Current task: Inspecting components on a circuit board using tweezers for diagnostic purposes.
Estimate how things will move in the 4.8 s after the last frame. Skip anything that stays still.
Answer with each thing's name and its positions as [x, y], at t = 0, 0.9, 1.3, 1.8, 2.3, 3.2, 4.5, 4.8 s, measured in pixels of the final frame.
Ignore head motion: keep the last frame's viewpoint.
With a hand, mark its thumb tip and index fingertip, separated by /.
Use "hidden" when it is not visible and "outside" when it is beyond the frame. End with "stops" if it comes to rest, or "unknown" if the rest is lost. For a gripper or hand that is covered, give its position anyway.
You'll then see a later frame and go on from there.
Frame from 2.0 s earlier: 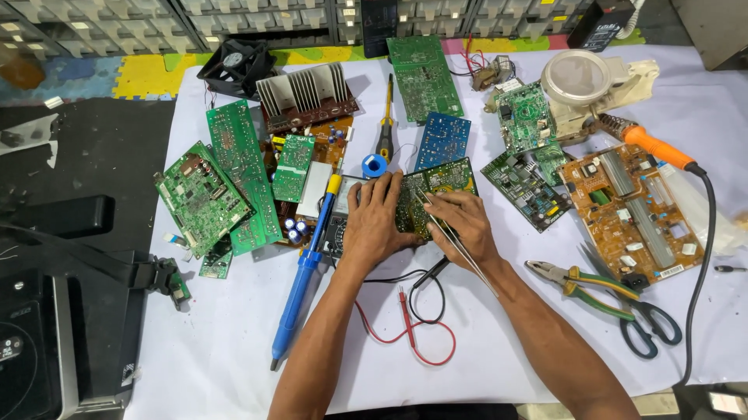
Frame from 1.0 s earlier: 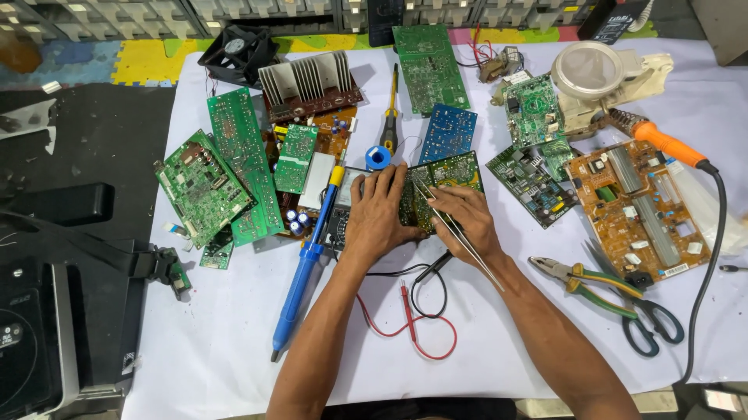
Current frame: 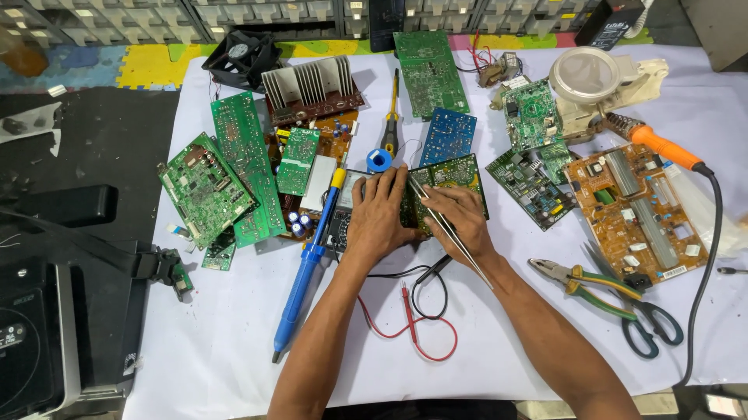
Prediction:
right hand: [424, 217]/[420, 200] [420, 217]/[415, 198] [422, 210]/[414, 197] [416, 210]/[409, 200] [415, 219]/[408, 209] [418, 211]/[412, 200] [415, 222]/[408, 212] [418, 215]/[411, 204]

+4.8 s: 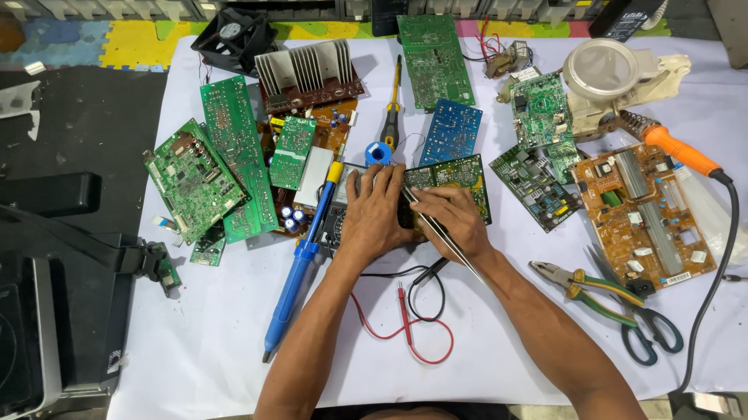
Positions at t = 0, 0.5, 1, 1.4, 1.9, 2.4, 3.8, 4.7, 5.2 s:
long metal tweezers: [446, 238] [457, 244] [468, 239] [470, 232] [466, 235] [471, 235] [462, 232] [453, 235] [448, 236]
right hand: [418, 217]/[411, 206] [422, 222]/[416, 215] [433, 216]/[428, 210] [436, 207]/[433, 199] [433, 211]/[428, 204] [435, 211]/[429, 204] [428, 212]/[424, 201] [423, 215]/[418, 203] [415, 217]/[414, 197]

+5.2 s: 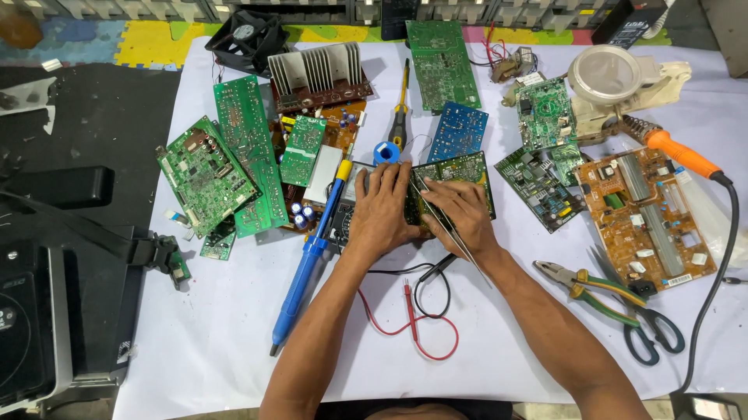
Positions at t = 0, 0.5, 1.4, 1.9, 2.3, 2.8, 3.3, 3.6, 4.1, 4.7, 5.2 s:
long metal tweezers: [453, 232] [449, 229] [459, 240] [471, 236] [472, 235] [473, 238] [472, 235] [474, 236] [453, 229] [474, 238] [467, 236]
right hand: [422, 213]/[421, 194] [424, 215]/[419, 201] [424, 218]/[419, 205] [436, 215]/[431, 205] [437, 215]/[434, 205] [439, 213]/[434, 206] [439, 214]/[436, 205] [440, 214]/[438, 205] [430, 213]/[424, 201] [441, 211]/[438, 203] [434, 213]/[430, 205]

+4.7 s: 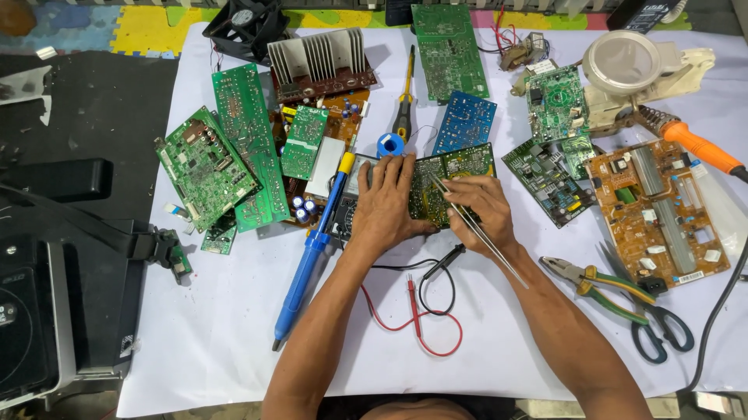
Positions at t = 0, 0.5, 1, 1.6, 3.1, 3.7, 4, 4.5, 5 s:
right hand: [447, 206]/[443, 197] [439, 207]/[435, 200] [427, 214]/[425, 201] [449, 206]/[444, 196] [445, 207]/[439, 198] [449, 213]/[444, 201] [448, 213]/[443, 201] [445, 220]/[441, 208] [455, 207]/[450, 194]

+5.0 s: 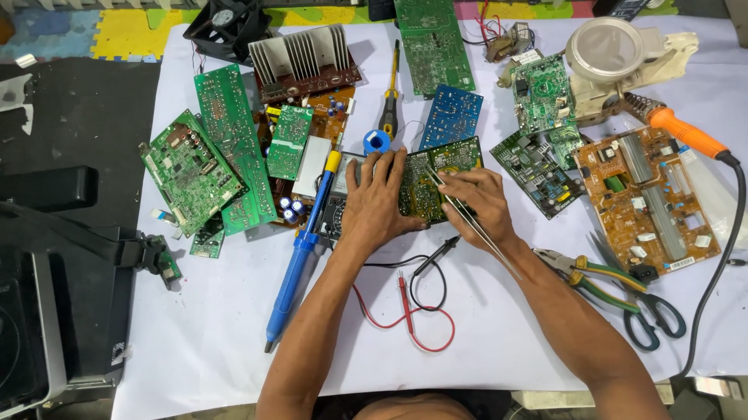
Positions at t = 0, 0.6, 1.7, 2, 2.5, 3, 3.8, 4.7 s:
long metal tweezers: [475, 224] [469, 222] [500, 221] [497, 222] [503, 218] [496, 219] [480, 227] [462, 219]
right hand: [442, 202]/[437, 189] [439, 202]/[435, 187] [470, 187]/[469, 179] [467, 192]/[467, 183] [473, 183]/[476, 174] [469, 189]/[470, 178] [455, 198]/[456, 186] [436, 208]/[436, 189]

